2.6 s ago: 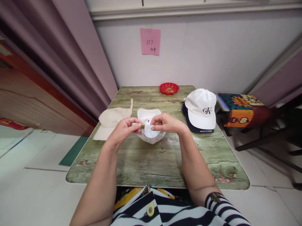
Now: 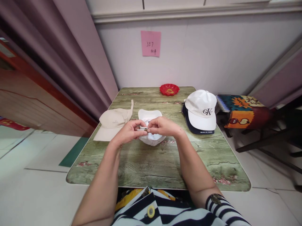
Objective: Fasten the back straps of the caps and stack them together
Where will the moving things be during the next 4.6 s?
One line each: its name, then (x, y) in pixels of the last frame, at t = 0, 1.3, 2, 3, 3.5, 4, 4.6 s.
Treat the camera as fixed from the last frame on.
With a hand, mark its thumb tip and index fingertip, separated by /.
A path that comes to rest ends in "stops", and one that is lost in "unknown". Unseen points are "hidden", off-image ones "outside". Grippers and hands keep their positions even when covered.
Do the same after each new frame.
right hand: (149, 131)/(150, 133) (156, 134)/(155, 135) (151, 131)/(152, 134) (157, 136)/(156, 132) (157, 136)/(156, 132) (155, 135)/(155, 133) (155, 132)/(155, 133)

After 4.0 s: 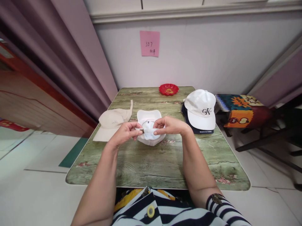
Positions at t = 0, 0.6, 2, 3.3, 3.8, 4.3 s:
left hand: (144, 133)/(142, 131) (145, 130)/(143, 132) (145, 132)/(144, 131) (142, 128)/(140, 128) (140, 128)/(137, 130) (141, 131)/(139, 126)
right hand: (154, 135)/(155, 133) (154, 132)/(154, 133) (155, 132)/(156, 133) (151, 128)/(152, 128) (154, 128)/(152, 129) (148, 130)/(149, 129)

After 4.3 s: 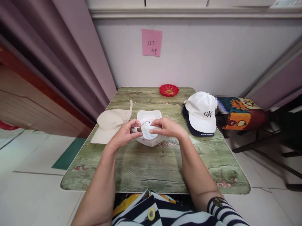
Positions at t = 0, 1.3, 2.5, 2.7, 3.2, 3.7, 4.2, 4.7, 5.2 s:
white baseball cap with small dark pony logo: (150, 129) (147, 123) (148, 119) stops
left hand: (143, 134)/(140, 129) (138, 126)/(138, 123) (143, 126)/(138, 121) (141, 125)/(136, 125) (139, 123)/(135, 124) (139, 123)/(135, 125) (140, 122)/(136, 124) (139, 121)/(134, 123) (138, 119)/(132, 122)
right hand: (150, 133)/(151, 132) (154, 125)/(154, 127) (148, 124)/(147, 127) (146, 124)/(144, 127) (142, 124)/(141, 125) (142, 124)/(141, 125) (142, 123)/(141, 125) (142, 123)/(141, 126) (145, 124)/(143, 125)

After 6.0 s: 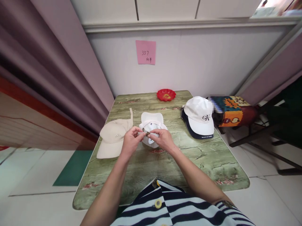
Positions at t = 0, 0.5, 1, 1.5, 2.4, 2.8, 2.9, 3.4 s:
left hand: (146, 133)/(143, 133) (149, 136)/(151, 133) (143, 135)/(143, 134) (143, 136)/(143, 135) (145, 138)/(145, 138) (147, 138)/(146, 136) (145, 138)/(146, 135) (142, 140)/(145, 134)
right hand: (148, 135)/(148, 134) (151, 136)/(149, 135) (157, 132)/(155, 134) (156, 134)/(157, 137) (152, 137)/(152, 139) (154, 137)/(154, 138) (155, 138)/(155, 139) (161, 143)/(158, 134)

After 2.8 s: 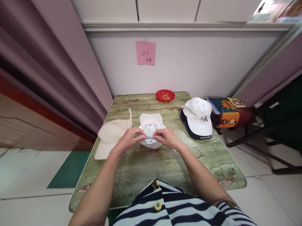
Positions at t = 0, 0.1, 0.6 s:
right hand: (154, 138)/(154, 139) (155, 139)/(155, 140) (160, 144)/(158, 134)

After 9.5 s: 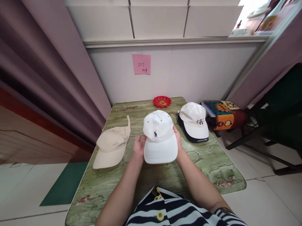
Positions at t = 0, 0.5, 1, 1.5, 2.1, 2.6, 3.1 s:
white baseball cap with small dark pony logo: (160, 136) (151, 133) (174, 112) (198, 105) (197, 112) (197, 117) (197, 117)
right hand: (170, 123)/(159, 121) (169, 130)/(161, 130) (188, 119)/(188, 114) (213, 113)/(212, 109) (212, 122)/(210, 119) (210, 128)/(208, 125) unknown

